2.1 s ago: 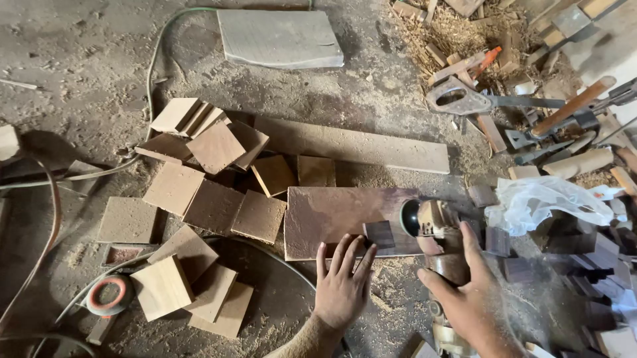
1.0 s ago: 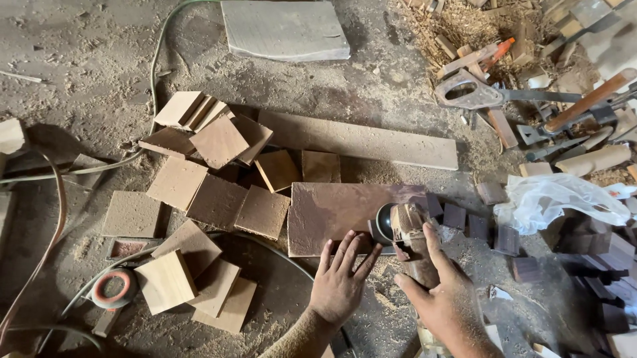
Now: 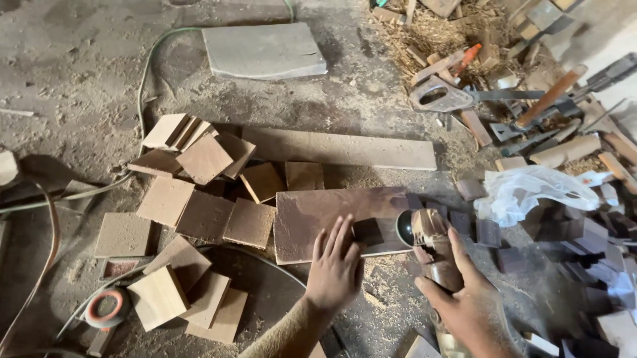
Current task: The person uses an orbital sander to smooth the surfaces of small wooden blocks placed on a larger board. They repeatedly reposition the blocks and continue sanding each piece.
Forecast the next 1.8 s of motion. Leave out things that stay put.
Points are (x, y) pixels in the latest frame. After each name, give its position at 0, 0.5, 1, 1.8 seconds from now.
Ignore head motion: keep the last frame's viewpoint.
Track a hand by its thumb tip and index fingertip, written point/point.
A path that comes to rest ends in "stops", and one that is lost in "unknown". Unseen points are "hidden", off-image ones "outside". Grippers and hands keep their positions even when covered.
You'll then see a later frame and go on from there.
handheld disc sander: (436, 253) (443, 263) (421, 244) (408, 240)
small dark wooden block: (367, 233) (370, 233) (381, 234) (377, 232)
left hand: (363, 256)/(358, 251) (377, 244)/(371, 230) (388, 275)/(379, 238) (373, 252)/(378, 239)
right hand: (422, 287)/(456, 233) (429, 299)/(465, 244) (408, 274)/(441, 222) (398, 274)/(423, 220)

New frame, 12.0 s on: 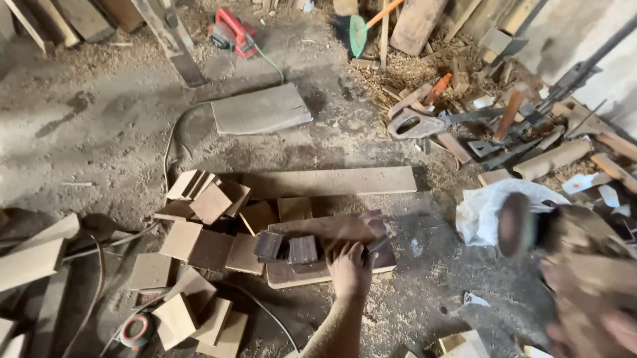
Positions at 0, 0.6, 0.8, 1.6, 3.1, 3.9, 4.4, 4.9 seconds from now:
handheld disc sander: (582, 264) (404, 241) (397, 240) (410, 232) (393, 239) (394, 235) (409, 225) (421, 236)
right hand: (572, 305)/(535, 262) (409, 279)/(408, 218) (402, 277)/(399, 217) (409, 264)/(417, 208) (399, 276)/(396, 218) (397, 270)/(402, 213) (408, 255)/(418, 201) (421, 272)/(432, 212)

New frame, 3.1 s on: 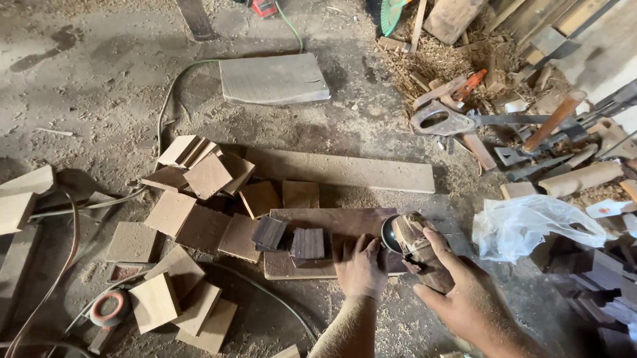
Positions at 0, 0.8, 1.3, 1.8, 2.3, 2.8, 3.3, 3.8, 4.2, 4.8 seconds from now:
handheld disc sander: (421, 251) (422, 246) (440, 237) (454, 252) (432, 257) (416, 258) (431, 252) (453, 257) (448, 260) (419, 258)
right hand: (423, 293)/(428, 228) (420, 285)/(434, 223) (435, 271)/(454, 211) (449, 293)/(470, 228) (430, 297)/(443, 230) (420, 301)/(426, 236) (431, 291)/(440, 227) (447, 298)/(470, 232) (442, 300)/(463, 236) (422, 299)/(429, 233)

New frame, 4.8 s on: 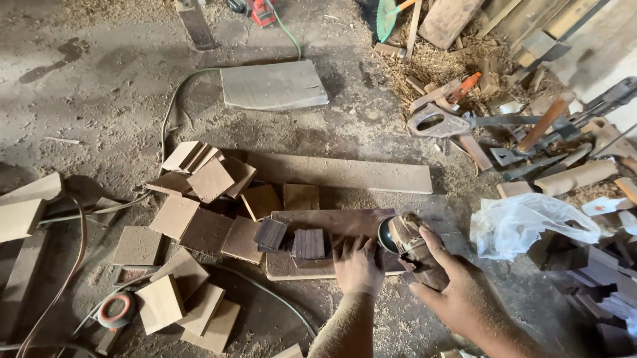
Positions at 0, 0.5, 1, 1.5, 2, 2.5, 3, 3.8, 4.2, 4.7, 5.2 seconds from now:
handheld disc sander: (416, 251) (430, 240) (429, 242) (413, 247) (432, 237) (449, 253) (435, 249) (427, 241) (454, 252) (428, 250) (409, 244)
small dark wooden block: (379, 254) (383, 248) (384, 247) (380, 251) (386, 244) (379, 240) stops
left hand: (387, 248)/(379, 243) (386, 249)/(378, 246) (400, 248)/(380, 238) (392, 247)/(380, 246) (386, 247)/(380, 246) (381, 248)/(372, 241) (385, 247)/(379, 239) (387, 245)/(381, 243) (370, 259)/(381, 230) (384, 253)/(362, 239) (379, 248)/(366, 258)
right hand: (419, 290)/(425, 227) (430, 278)/(441, 219) (427, 282)/(439, 221) (417, 287)/(422, 226) (431, 274)/(441, 215) (442, 293)/(462, 230) (432, 288)/(447, 227) (422, 276)/(438, 217) (443, 286)/(469, 229) (417, 279)/(443, 226) (403, 275)/(421, 223)

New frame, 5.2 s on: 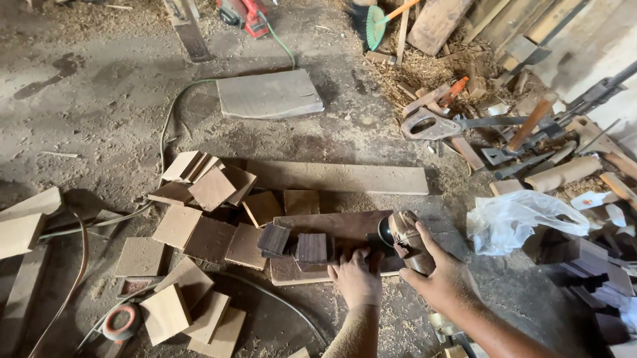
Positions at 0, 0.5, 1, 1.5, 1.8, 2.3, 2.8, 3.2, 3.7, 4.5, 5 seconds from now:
handheld disc sander: (410, 244) (402, 241) (403, 241) (392, 242) (411, 241) (397, 241) (453, 251) (461, 260) (445, 255) (418, 249) (406, 246)
left hand: (380, 250)/(368, 260) (382, 250)/(371, 257) (381, 251)/(371, 259) (374, 254)/(371, 261) (379, 253)/(374, 259) (376, 252)/(372, 261) (383, 253)/(368, 236) (391, 262)/(368, 240) (404, 271)/(379, 247) (401, 292)/(384, 258) (401, 294)/(383, 262)
right hand: (406, 274)/(421, 223) (401, 272)/(411, 219) (402, 267)/(415, 218) (393, 271)/(400, 218) (408, 270)/(420, 218) (397, 270)/(406, 218) (445, 279)/(470, 227) (452, 290)/(477, 236) (436, 282)/(460, 232) (413, 278)/(425, 227) (403, 278)/(415, 224)

